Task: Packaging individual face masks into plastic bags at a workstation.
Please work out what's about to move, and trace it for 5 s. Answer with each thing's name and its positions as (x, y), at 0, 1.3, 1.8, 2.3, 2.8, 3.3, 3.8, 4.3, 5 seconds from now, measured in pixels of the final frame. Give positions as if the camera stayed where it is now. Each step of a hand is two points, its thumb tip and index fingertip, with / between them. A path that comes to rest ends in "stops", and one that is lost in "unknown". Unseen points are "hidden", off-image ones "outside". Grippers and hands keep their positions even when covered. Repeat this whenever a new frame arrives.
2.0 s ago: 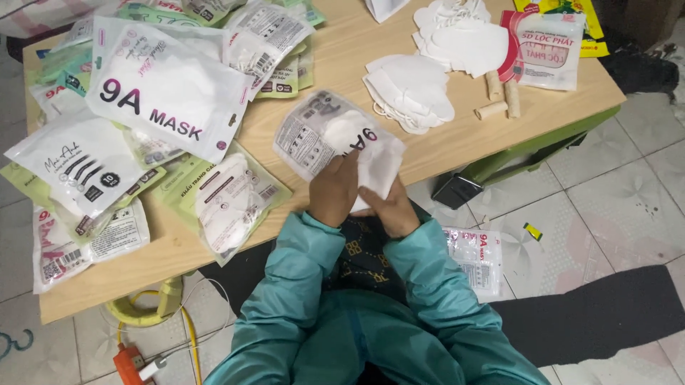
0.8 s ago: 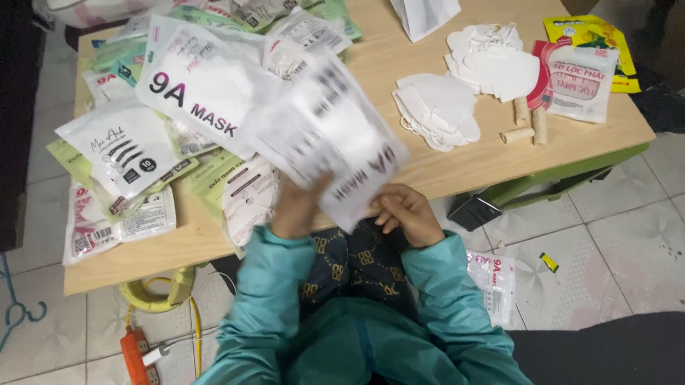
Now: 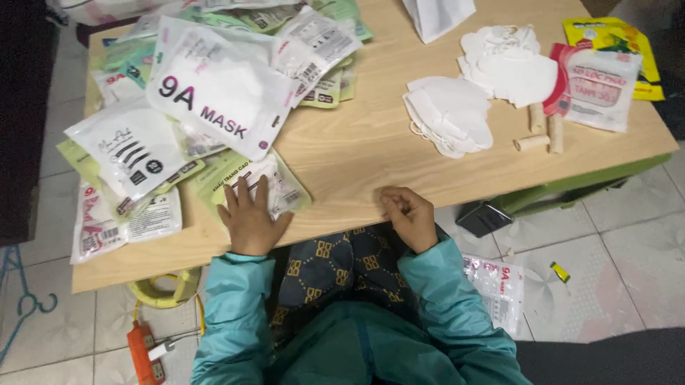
light green mask packet: (257, 187) (388, 66) (384, 43) (387, 42) hidden hidden hidden hidden hidden
white mask packet with red 9A print: (314, 48) (314, 48) (314, 48) (309, 36) (383, 31) (373, 36) (416, 49) (398, 47) (392, 45)
white packet with purple 9A MASK print: (221, 88) (221, 88) (221, 88) (221, 88) (251, 111) (236, 114) (251, 107) (327, 29) (323, 28)
light green mask packet: hidden hidden hidden hidden (165, 90) (165, 90) (165, 90) (165, 90) (184, 111)
left hand: (290, 218)/(264, 180) (344, 166)/(328, 141) (344, 164)/(329, 140) (342, 161)/(327, 138) (341, 162)/(327, 138) (272, 155)/(282, 155) (229, 147)/(226, 138) (308, 57)/(312, 64) (191, 128)/(160, 123)
right hand: (386, 199)/(382, 194) (407, 60)/(432, 34) (382, 77)/(370, 54) (324, 40)/(352, 38) (431, 10)/(429, 7) (397, 49)/(434, 47) (465, 37)/(471, 10) (432, 48)/(440, 24) (306, 125)/(299, 106)

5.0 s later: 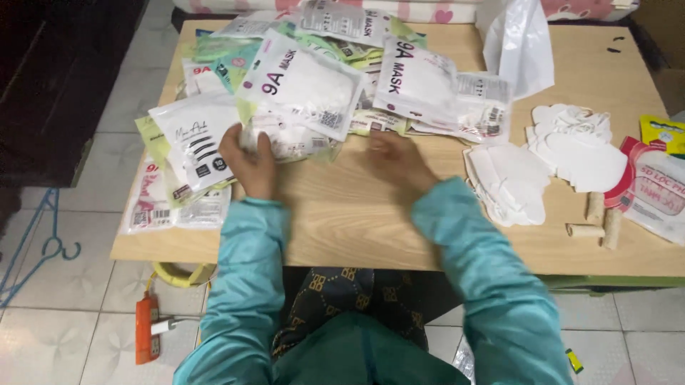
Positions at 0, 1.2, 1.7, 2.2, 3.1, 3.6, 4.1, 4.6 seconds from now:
light green mask packet: (284, 137) (319, 56) (429, 84) (428, 90) (428, 90) (428, 90) (428, 90) hidden
white Mai Anh mask packet: (200, 142) (200, 142) (200, 142) (215, 142) (311, 132) (317, 80) (285, 72) (285, 72)
green mask packet with script lettering: (163, 158) (163, 158) (163, 158) (175, 153) (196, 145) (201, 142) (326, 115) (401, 75)
left hand: (263, 135)/(237, 125) (282, 56)/(283, 53) (399, 70)/(398, 61) (213, 121)/(163, 99) (246, 208)/(211, 163) (211, 181)/(204, 149) (304, 211)/(305, 175) (196, 182)/(143, 168)
right hand: (369, 158)/(367, 138) (346, 130)/(341, 123) (350, 192)/(348, 188) (345, 181)/(341, 176) (328, 134)/(342, 128) (325, 122)/(332, 103) (318, 142)/(325, 121) (410, 84)/(447, 48)

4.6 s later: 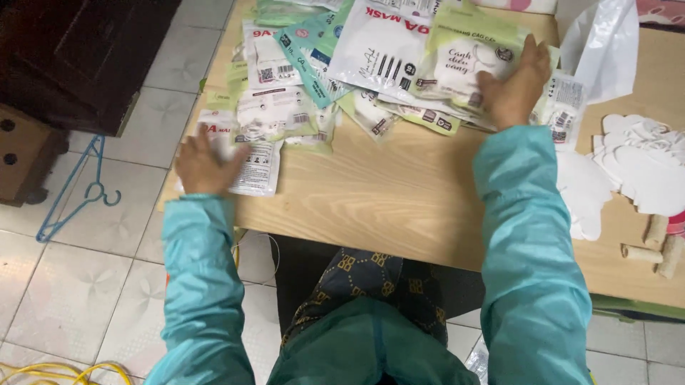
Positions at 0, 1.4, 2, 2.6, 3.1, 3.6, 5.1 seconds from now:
green mask packet with script lettering: (471, 62) (547, 63) (547, 63) (547, 63) (547, 63) (547, 63) hidden
white packet with red and pink lettering: (233, 158) (318, 102) (414, 43) (404, 53) stops
light green mask packet: (273, 109) (449, 66) (472, 56) (482, 61) stops
flat white Thanh Phat bag: hidden hidden (298, 99) (298, 99) (306, 108) (308, 114) (317, 115)
left hand: (251, 146)/(201, 125) (269, 121)/(280, 79) (396, 14)/(359, 6) (243, 115)/(236, 116) (284, 107)/(258, 102) (268, 122)/(267, 122) (455, 170)/(463, 166)
right hand: (481, 72)/(532, 37) (489, 142)/(511, 93) (525, 66)/(567, 57) (464, 136)/(482, 110) (417, 188)/(417, 175) (402, 204)/(398, 193) (494, 201)/(491, 203)

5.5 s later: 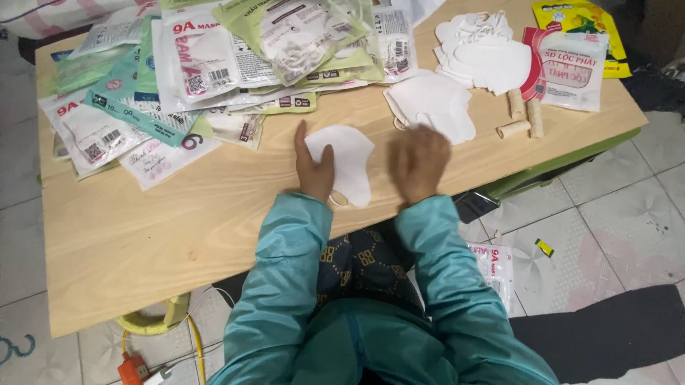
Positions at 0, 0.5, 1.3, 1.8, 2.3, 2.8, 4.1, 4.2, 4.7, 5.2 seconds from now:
white folded face mask: (433, 105) (432, 103) (357, 163) (356, 165) (350, 167) (347, 164) hidden hidden hidden hidden
white folded face mask: hidden hidden hidden hidden hidden hidden (423, 107) (423, 107) (425, 104) (366, 138)
left hand: (328, 148)/(299, 124) (330, 148)/(336, 139) (335, 141)/(334, 136) (341, 148)/(320, 120) (336, 147)/(340, 138) (334, 142)/(337, 134) (323, 137)/(333, 141) (329, 139)/(334, 140) (330, 148)/(335, 135) (328, 135)/(336, 135)
right hand: (396, 144)/(403, 132) (420, 133)/(419, 129) (355, 174)/(350, 173) (381, 163)/(395, 142) (434, 125)/(439, 108) (436, 123)/(435, 119) (373, 166)/(368, 163) (355, 180)/(350, 173) (433, 130)/(442, 118) (382, 160)/(377, 156)

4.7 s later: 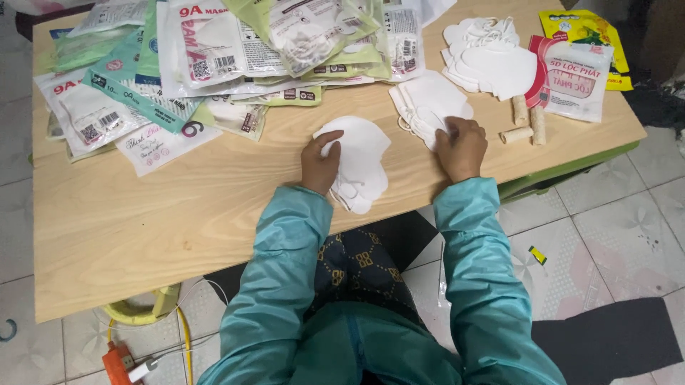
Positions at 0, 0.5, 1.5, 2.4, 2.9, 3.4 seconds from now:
white folded face mask: (433, 105) (375, 135) (357, 151) hidden hidden hidden
white folded face mask: hidden (430, 107) (429, 104) (356, 151) hidden hidden
white folded face mask: hidden hidden hidden (428, 103) (350, 144) (356, 149)
left hand: (336, 144)/(341, 131) (335, 131)/(343, 131) (327, 137)/(330, 125) (331, 138)/(330, 123) (333, 132)/(326, 121) (336, 136)/(337, 125)
right hand: (439, 132)/(448, 120) (388, 158)/(384, 155) (447, 125)/(445, 122) (443, 128)/(445, 122) (374, 168)/(372, 155) (442, 115)/(444, 113)

